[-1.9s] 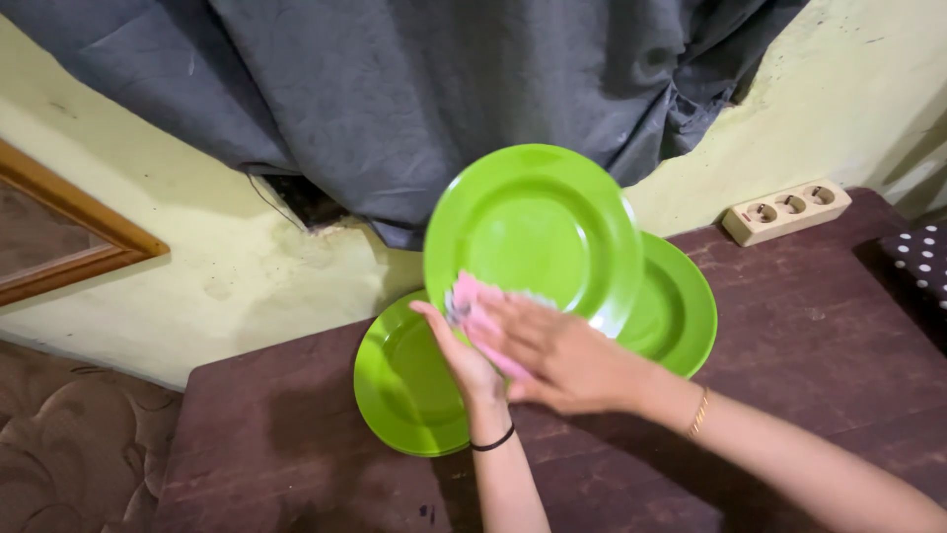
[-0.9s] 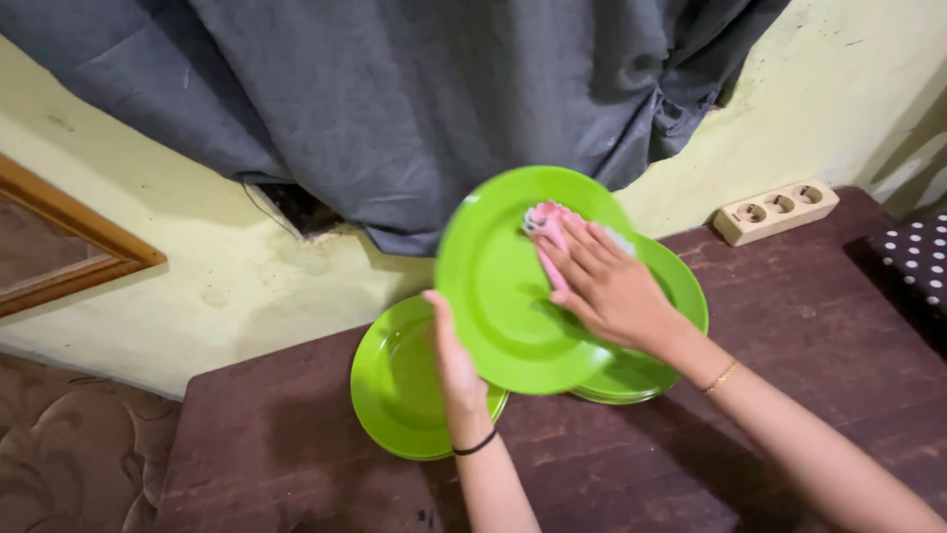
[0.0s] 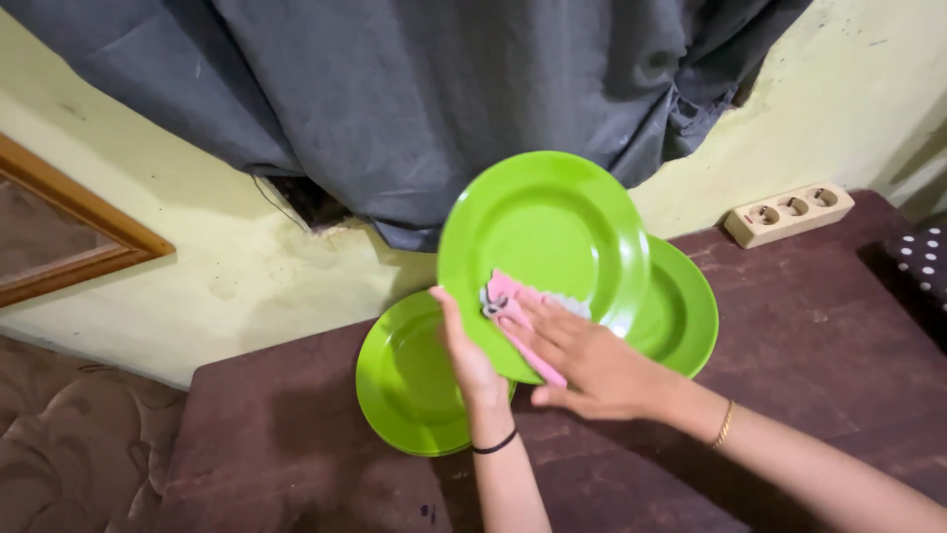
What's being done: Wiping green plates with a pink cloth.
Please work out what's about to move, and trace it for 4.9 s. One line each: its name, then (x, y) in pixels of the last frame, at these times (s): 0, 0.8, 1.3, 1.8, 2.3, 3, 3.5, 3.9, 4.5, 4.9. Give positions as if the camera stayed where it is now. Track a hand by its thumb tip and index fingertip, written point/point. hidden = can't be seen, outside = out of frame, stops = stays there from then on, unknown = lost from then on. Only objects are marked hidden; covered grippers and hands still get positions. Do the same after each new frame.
green plastic plate: (543, 265) (520, 272) (561, 264) (522, 279) (521, 290) (492, 285) (535, 287) (543, 296) (541, 295) (536, 290)
pink cloth: (516, 314) (520, 346) (711, 238) (611, 216) (511, 300) (535, 296) (564, 213) (481, 303) (474, 287) (464, 310)
left hand: (431, 296)/(466, 267) (393, 319)/(434, 279) (415, 305)/(439, 271) (428, 308)/(460, 301) (421, 299)/(452, 314) (398, 306)/(440, 288) (448, 308)/(475, 347) (427, 310)/(466, 304) (411, 321)/(450, 290) (412, 326)/(450, 290)
right hand: (532, 398)/(505, 317) (545, 364)/(513, 337) (664, 233)/(669, 212) (597, 249)/(601, 190) (514, 368)/(514, 278) (530, 378)/(524, 287) (559, 275)/(552, 188) (511, 332)/(475, 297) (506, 310)/(490, 297) (495, 333)/(463, 308)

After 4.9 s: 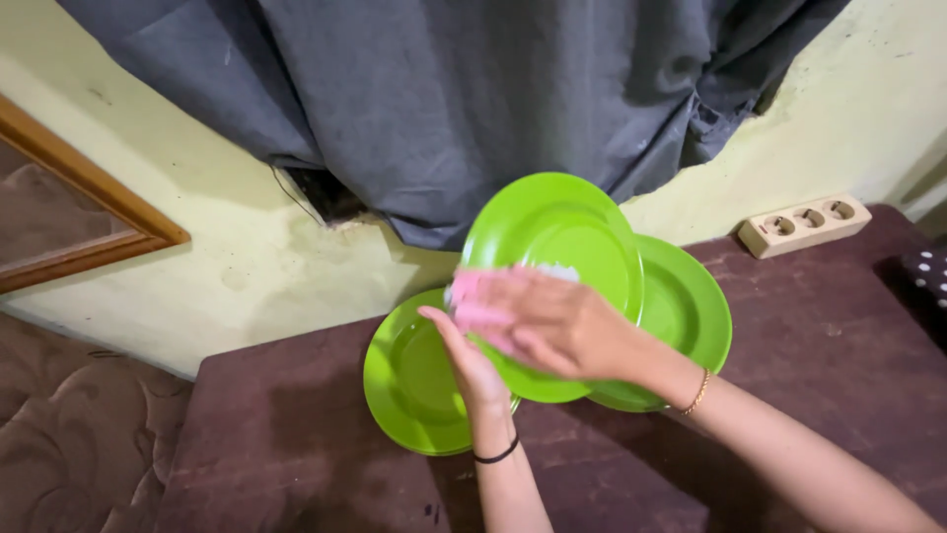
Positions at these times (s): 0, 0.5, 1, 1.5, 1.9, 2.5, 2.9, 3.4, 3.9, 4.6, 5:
green plastic plate: (552, 287) (536, 283) (548, 274) (524, 284) (519, 287) (537, 278) (519, 279) (502, 271) (504, 260) (506, 241) (516, 262)
pink cloth: (485, 302) (504, 286) (498, 291) (501, 320) (503, 323) (497, 300) (500, 323) (539, 333) (551, 322) (584, 297) (608, 264)
left hand: (428, 318)/(465, 284) (457, 301)/(497, 319) (448, 300)/(492, 296) (445, 297)/(483, 287) (438, 294)/(475, 278) (452, 289)/(489, 273) (430, 289)/(463, 270) (409, 295)/(441, 261) (398, 300)/(427, 263) (407, 307)/(427, 269) (407, 306)/(436, 273)
right hand: (515, 326)/(484, 299) (499, 377)/(499, 285) (497, 384)/(491, 287) (512, 397)/(487, 319) (512, 403)/(487, 320) (501, 396)/(483, 300) (518, 410)/(486, 331) (563, 379)/(546, 306) (588, 320)/(584, 244) (573, 339)/(597, 270) (602, 295)/(615, 228)

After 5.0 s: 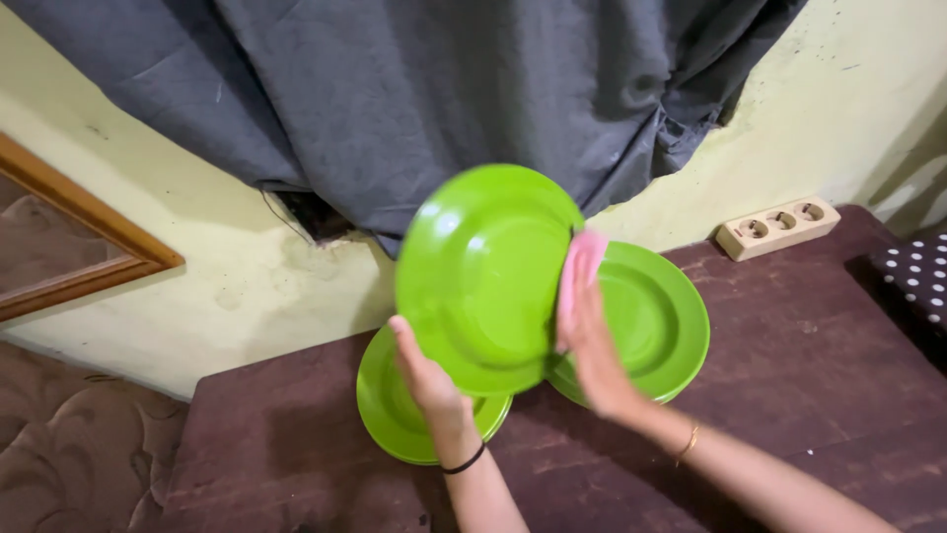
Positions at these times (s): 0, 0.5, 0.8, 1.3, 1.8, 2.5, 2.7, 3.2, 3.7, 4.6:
green plastic plate: (493, 280) (497, 289) (512, 297) (509, 294) (527, 303) (533, 300) (531, 305) (520, 299) (525, 301) (517, 297)
pink cloth: (579, 278) (582, 271) (580, 256) (567, 226) (491, 267) (498, 233) (487, 258) (470, 316) (476, 272) (597, 241)
left hand: (387, 327)/(416, 294) (398, 319)/(426, 299) (417, 317)/(445, 327) (414, 321)/(453, 306) (440, 310)/(475, 336) (427, 327)/(468, 304) (419, 330)/(466, 304) (411, 336)/(449, 307) (414, 331)/(463, 308) (404, 315)/(436, 284)
right hand: (573, 308)/(584, 244) (585, 305)/(588, 243) (595, 291)/(585, 234) (584, 261)/(564, 210) (521, 293)/(489, 269) (524, 262)/(510, 244) (518, 288)/(491, 261) (500, 348)/(475, 339) (500, 307)/(476, 283) (601, 289)/(603, 225)

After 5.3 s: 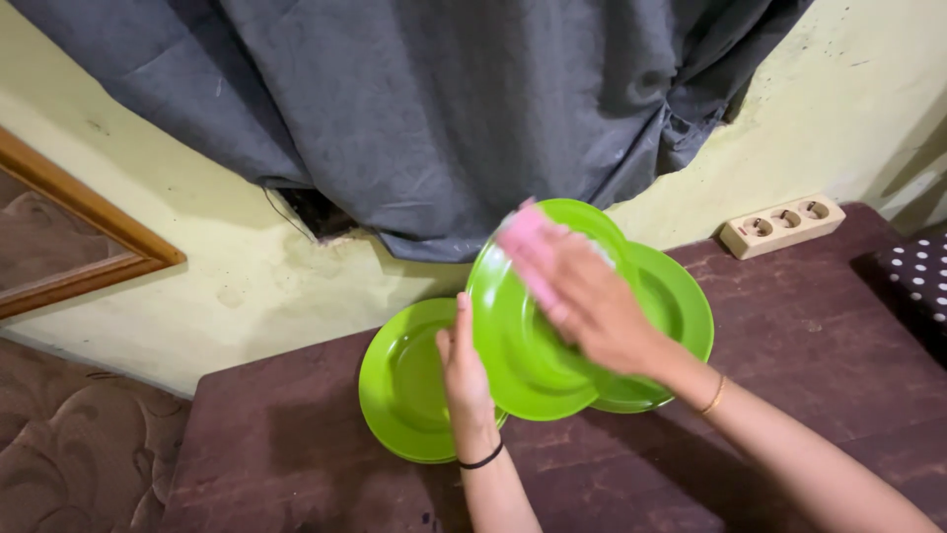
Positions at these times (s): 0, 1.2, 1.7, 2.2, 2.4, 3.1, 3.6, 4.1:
green plastic plate: (552, 309) (525, 284) (493, 284) (532, 295) (506, 278) (530, 297) (536, 298) (498, 289)
pink cloth: (528, 246) (513, 304) (539, 301) (562, 235) (502, 318) (469, 312) (463, 254) (483, 364)
left hand: (458, 305)/(481, 298) (413, 304)/(444, 278) (396, 313)/(427, 282) (420, 308)/(452, 284) (403, 310)/(434, 277) (414, 321)/(453, 292) (411, 321)/(441, 295) (394, 317)/(432, 289)
right hand: (544, 301)/(516, 253) (528, 380)/(507, 314) (547, 366)/(533, 302) (559, 295)/(555, 226) (517, 396)/(493, 329) (498, 352)/(458, 330) (491, 302)/(475, 264) (510, 406)/(484, 374)

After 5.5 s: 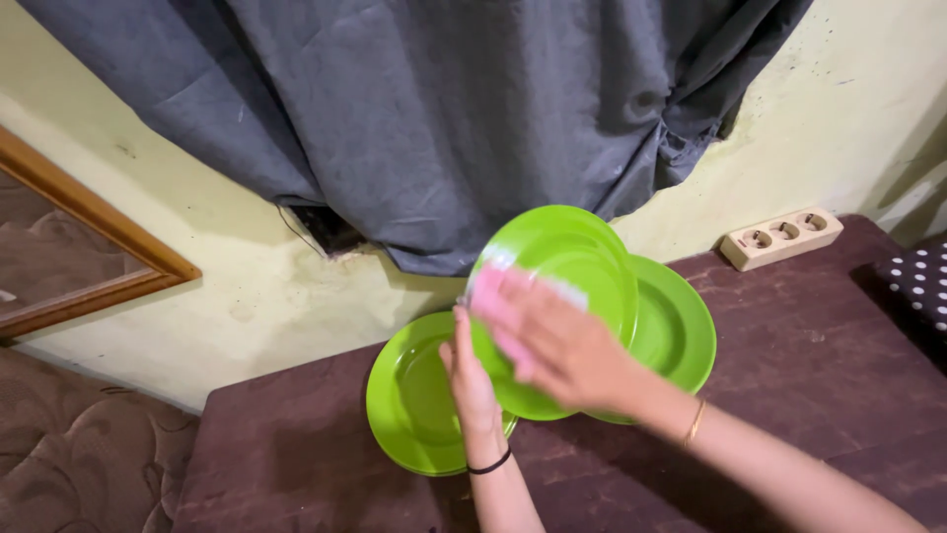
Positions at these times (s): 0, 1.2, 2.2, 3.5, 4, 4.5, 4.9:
green plastic plate: (552, 312) (555, 313) (540, 315) (516, 296) (501, 302) (551, 301) (547, 313)
pink cloth: (500, 303) (515, 275) (482, 287) (486, 351) (509, 341) (684, 271) (658, 239)
left hand: (455, 318)/(476, 307) (457, 315)/(487, 299) (427, 330)/(469, 312) (416, 322)/(443, 298) (397, 335)/(425, 300) (438, 327)/(445, 306) (458, 331)/(482, 316)
right hand: (507, 365)/(486, 298) (520, 339)/(499, 267) (515, 311)/(480, 287) (514, 404)/(483, 359) (524, 405)/(503, 360) (630, 270)/(650, 249) (627, 267)/(643, 220)

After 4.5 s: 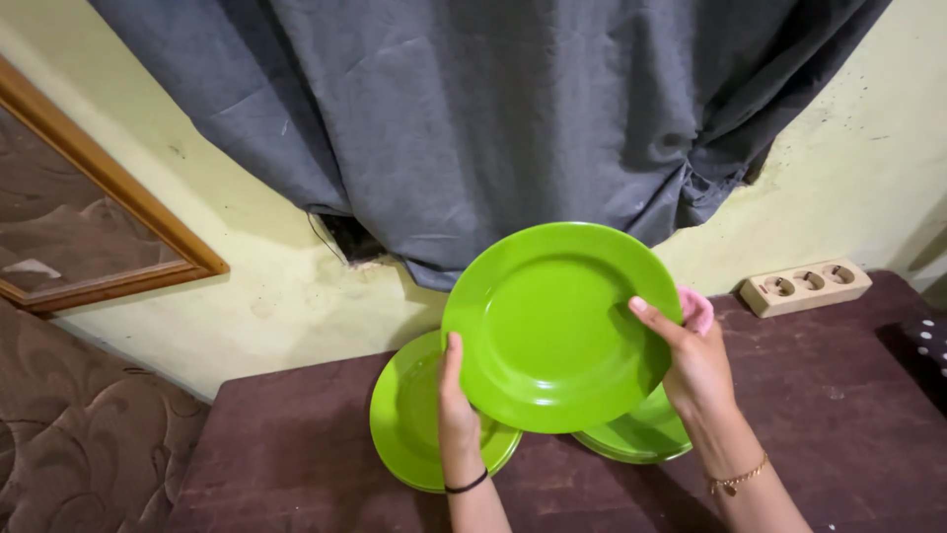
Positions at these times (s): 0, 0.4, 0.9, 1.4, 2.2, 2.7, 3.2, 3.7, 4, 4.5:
green plastic plate: (561, 327) (556, 338) (537, 334) (574, 343) (519, 321) (501, 313) (504, 310) (572, 348) (523, 316) (577, 345)
pink cloth: (695, 311) (670, 276) (557, 299) (516, 329) (503, 381) (547, 341) (540, 373) (505, 289) (497, 391) (518, 336)
left hand: (448, 340)/(457, 321) (467, 347)/(492, 334) (436, 346)/(465, 321) (465, 343)/(495, 320) (438, 342)/(469, 316) (415, 355)/(444, 316) (423, 351)/(450, 314) (467, 354)/(499, 328) (425, 349)/(463, 318) (475, 345)/(513, 325)
right hand: (642, 304)/(664, 286) (638, 301)/(657, 256) (528, 354)/(539, 290) (506, 387)/(517, 309) (511, 447)/(498, 365) (533, 421)/(529, 341) (553, 426)/(533, 358) (501, 361)/(492, 290) (512, 474)/(490, 392) (520, 404)/(512, 326)

